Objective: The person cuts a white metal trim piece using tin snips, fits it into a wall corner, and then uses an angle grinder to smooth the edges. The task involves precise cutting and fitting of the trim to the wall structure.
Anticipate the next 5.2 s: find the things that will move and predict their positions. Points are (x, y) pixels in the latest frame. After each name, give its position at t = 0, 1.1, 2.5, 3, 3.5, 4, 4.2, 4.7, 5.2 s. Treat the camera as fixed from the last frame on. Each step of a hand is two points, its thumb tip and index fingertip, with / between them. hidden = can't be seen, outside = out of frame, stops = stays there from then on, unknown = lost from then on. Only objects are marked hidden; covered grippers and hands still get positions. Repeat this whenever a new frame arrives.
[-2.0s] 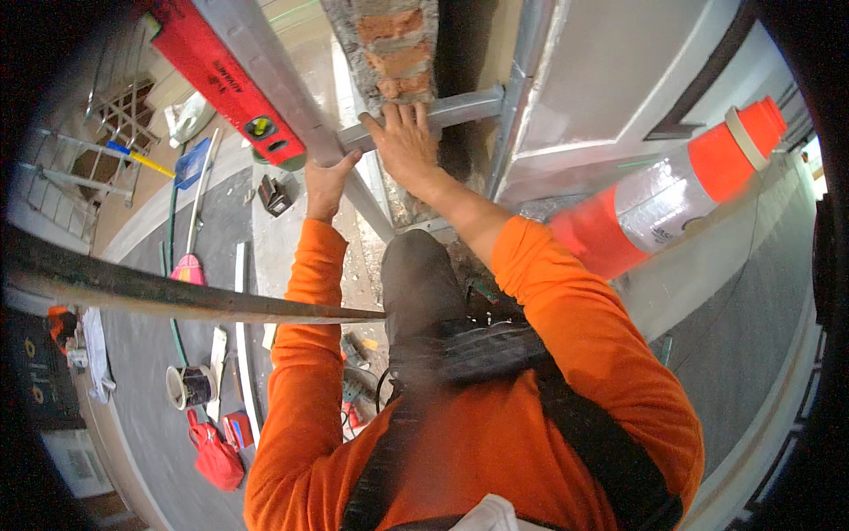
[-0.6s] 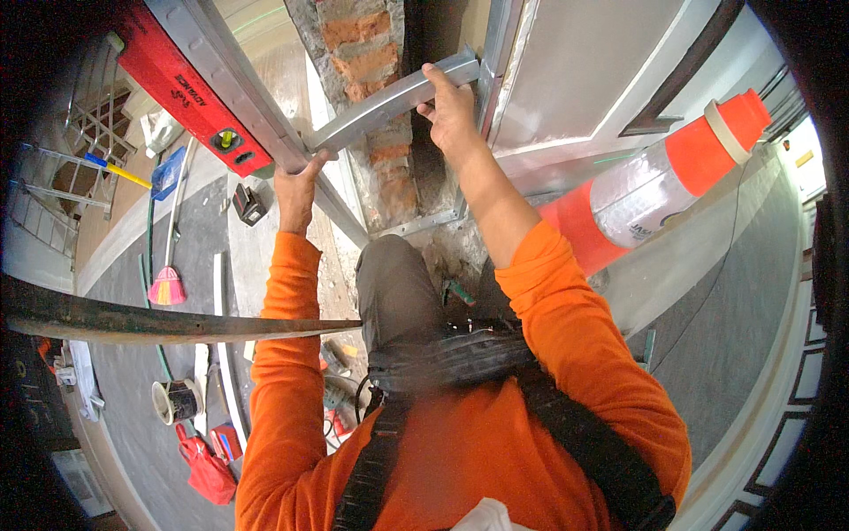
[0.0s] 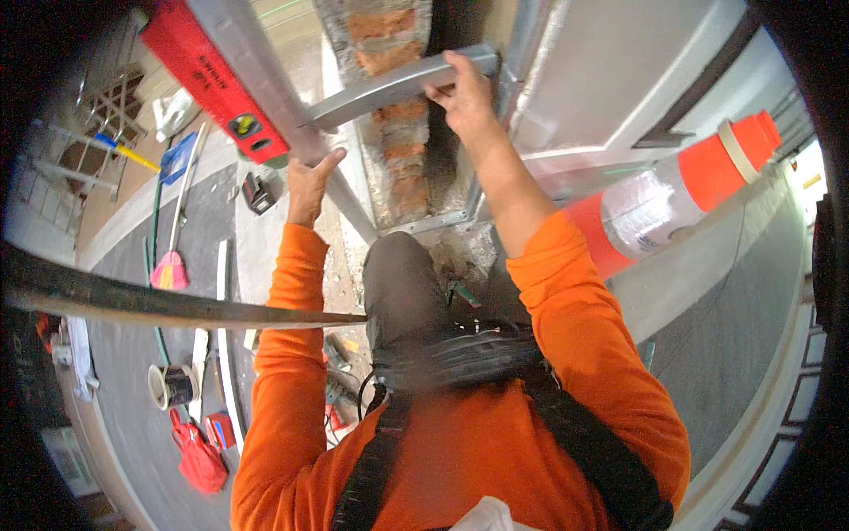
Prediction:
short silver metal channel piece: (398, 85) (401, 95) (458, 193) (460, 275) (588, 454) outside outside outside outside
left hand: (342, 152)/(323, 143) (330, 134)/(321, 133) (426, 335)/(423, 333) (423, 408)/(410, 384) (494, 467)/(532, 409) outside/(567, 517) outside unknown
right hand: (448, 53)/(446, 58) (452, 69)/(451, 75) (422, 168)/(449, 131) (425, 333)/(441, 285) (609, 432)/(603, 431) outside outside outside outside

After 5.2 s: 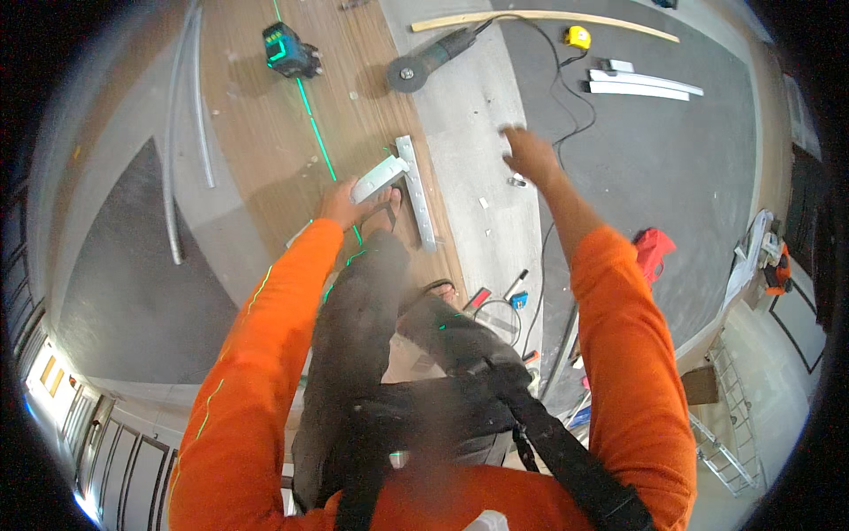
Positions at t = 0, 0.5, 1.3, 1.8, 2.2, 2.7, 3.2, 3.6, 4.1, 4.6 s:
short silver metal channel piece: (365, 187) (372, 178) (368, 175) (368, 175) (368, 175) (368, 175) (375, 167) stops
corded angle grinder: (432, 57) (436, 58) (460, 147) (487, 153) (487, 155) (490, 162) (470, 176) (469, 176) (471, 173) (468, 169)
left hand: (371, 209)/(352, 183) (385, 185)/(382, 160) (465, 199)/(460, 194) (488, 196)/(478, 193) (487, 200)/(478, 194) (434, 191)/(421, 158) (391, 168)/(386, 152) (389, 167)/(386, 146) (392, 165)/(385, 149) (392, 165)/(387, 155)
right hand: (510, 156)/(505, 132) (449, 64)/(433, 42) (454, 146)/(457, 143) (519, 144)/(482, 132) (523, 146)/(481, 135) (486, 161)/(484, 156) (460, 186)/(476, 167) (461, 189)/(474, 168) (463, 187)/(475, 165) (459, 184)/(469, 159)

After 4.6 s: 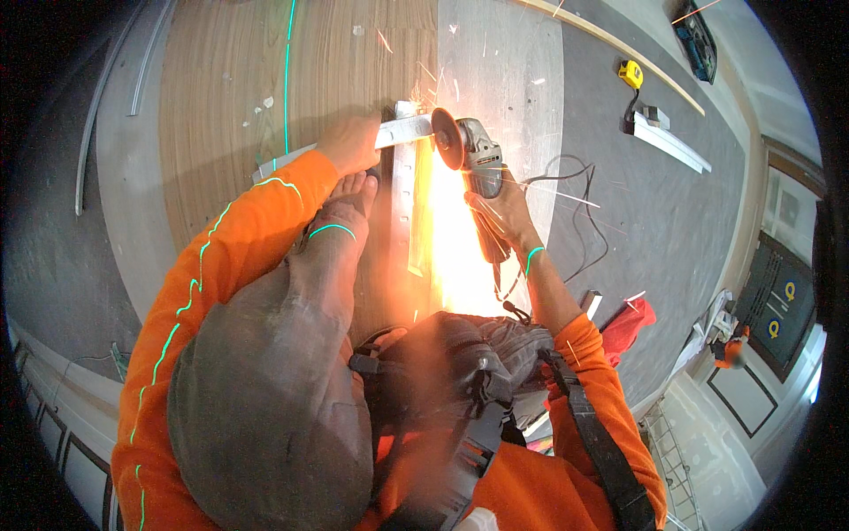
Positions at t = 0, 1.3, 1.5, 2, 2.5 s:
short silver metal channel piece: (345, 142) (308, 70) (316, 82) (361, 122) (361, 123)
corded angle grinder: (484, 179) (515, 174) (512, 179) (495, 191) (490, 193)
left hand: (374, 148)/(371, 132) (307, 31)/(297, 47) (285, 44)/(286, 62) (362, 124)/(367, 89) (365, 139)/(362, 116)
right hand: (466, 198)/(483, 169) (501, 180)/(514, 168) (498, 184)/(511, 171) (482, 198)/(497, 183) (474, 203)/(493, 186)

